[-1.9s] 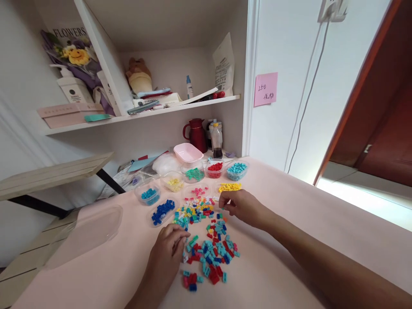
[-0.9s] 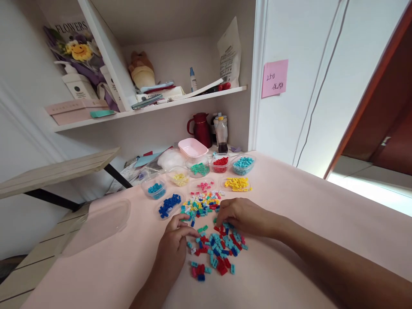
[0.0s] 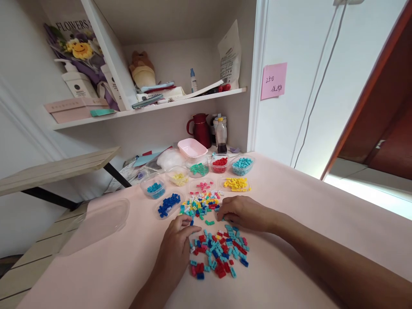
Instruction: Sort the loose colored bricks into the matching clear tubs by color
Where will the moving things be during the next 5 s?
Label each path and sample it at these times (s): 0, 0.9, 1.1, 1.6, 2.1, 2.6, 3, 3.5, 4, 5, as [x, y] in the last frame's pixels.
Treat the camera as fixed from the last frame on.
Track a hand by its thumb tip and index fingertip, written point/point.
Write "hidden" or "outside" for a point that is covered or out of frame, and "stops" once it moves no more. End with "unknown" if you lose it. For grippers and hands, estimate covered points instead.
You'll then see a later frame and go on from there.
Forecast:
left hand: [186, 236]/[202, 230] [187, 235]/[202, 239] [187, 235]/[202, 238] [190, 234]/[203, 238] [190, 234]/[204, 239] [190, 235]/[204, 239] [190, 235]/[204, 240] [190, 235]/[204, 240] [186, 238]/[201, 242] [185, 231]/[198, 234]
right hand: [229, 217]/[219, 224] [235, 202]/[230, 204] [238, 204]/[231, 204] [233, 212]/[229, 205] [233, 212]/[225, 208] [228, 215]/[220, 207] [228, 215]/[221, 208] [231, 212]/[225, 210] [223, 199]/[218, 202] [228, 211]/[224, 212]

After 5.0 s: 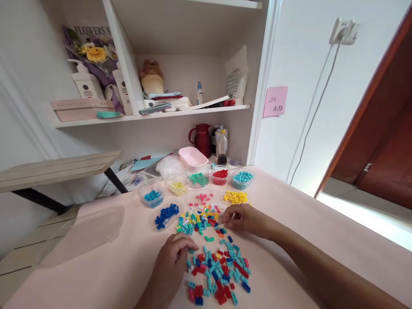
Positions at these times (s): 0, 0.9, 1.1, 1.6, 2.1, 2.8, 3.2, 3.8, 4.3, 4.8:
small red brick: hidden hidden hidden hidden hidden hidden [221, 224] [222, 224] [223, 223] [207, 165]
right hand: [229, 227]/[225, 228] [231, 233]/[229, 228] [232, 233]/[229, 228] [232, 229]/[227, 227] [229, 227]/[219, 224] [227, 223]/[222, 224] [227, 224]/[219, 223] [229, 230]/[223, 227] [227, 230]/[224, 228] [209, 168]/[206, 164]

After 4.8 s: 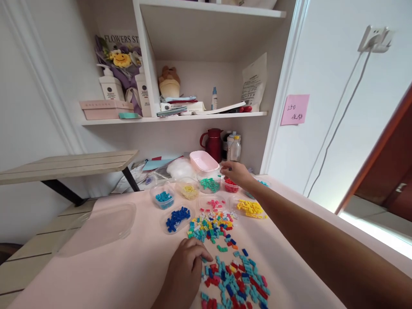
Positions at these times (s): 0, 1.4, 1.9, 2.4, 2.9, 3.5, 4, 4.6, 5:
dark blue brick: hidden [230, 235] [236, 241] [194, 214] hidden hidden hidden hidden hidden
dark blue brick: [245, 252] [245, 252] hidden hidden hidden hidden [245, 251] [189, 211] hidden
right hand: [223, 173]/[220, 168] [242, 243]/[231, 236] [241, 246]/[233, 242] [198, 216]/[196, 218] [197, 210]/[192, 213] [254, 255]/[242, 247] [253, 257]/[246, 254] [191, 212]/[189, 211] [201, 212]/[196, 212]

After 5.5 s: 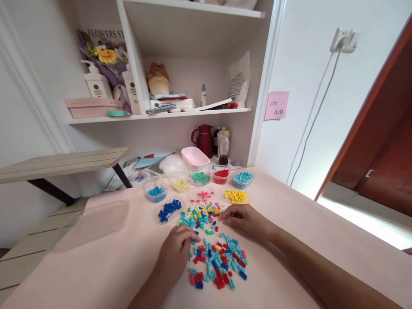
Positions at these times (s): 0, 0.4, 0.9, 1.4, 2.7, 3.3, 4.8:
left hand: [188, 239]/[202, 245] [189, 241]/[202, 246] [189, 241]/[202, 245] [189, 241]/[203, 246] [185, 242]/[198, 243] [186, 241]/[199, 245] [181, 242]/[193, 242]
right hand: [227, 222]/[222, 222] [224, 224]/[211, 220] [225, 228]/[212, 220] [226, 227]/[219, 228] [224, 225]/[211, 222] [227, 236]/[217, 241] [217, 245]/[206, 238]

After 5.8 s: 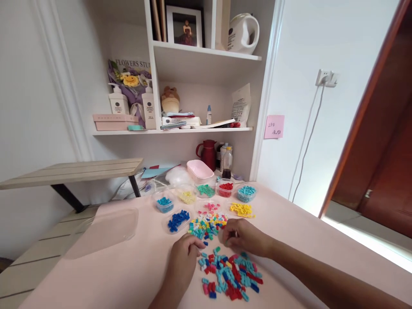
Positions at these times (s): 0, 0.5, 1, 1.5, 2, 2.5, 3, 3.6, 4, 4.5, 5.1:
green brick: [222, 235] [211, 171] hidden hidden hidden hidden hidden hidden hidden hidden hidden
green brick: [217, 250] [217, 250] [217, 250] [215, 250] [215, 178] [209, 179] hidden hidden hidden hidden hidden
right hand: [231, 242]/[225, 244] [212, 175]/[208, 173] [231, 242]/[227, 247] [221, 249]/[216, 253] [217, 180]/[216, 182] [211, 180]/[209, 181] [217, 200]/[217, 206] [231, 247]/[223, 247] [222, 241]/[214, 240] [221, 240]/[212, 239] [224, 247]/[217, 242]

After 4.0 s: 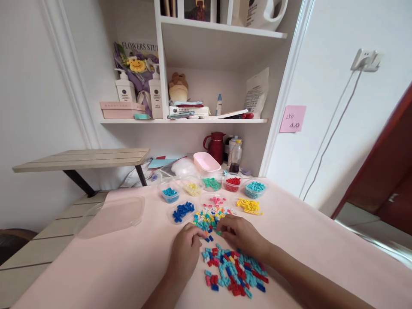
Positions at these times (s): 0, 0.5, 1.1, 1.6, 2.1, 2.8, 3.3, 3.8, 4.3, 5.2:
green brick: [219, 232] [220, 232] [222, 233] [230, 189] [215, 179] hidden hidden hidden hidden hidden
right hand: [226, 235]/[217, 234] [225, 234]/[216, 232] [228, 241]/[221, 236] [231, 194]/[228, 192] [219, 175]/[214, 174] [227, 238]/[217, 237] [232, 222]/[223, 220] [235, 227]/[224, 223] [234, 227]/[225, 223] [230, 208]/[229, 210]

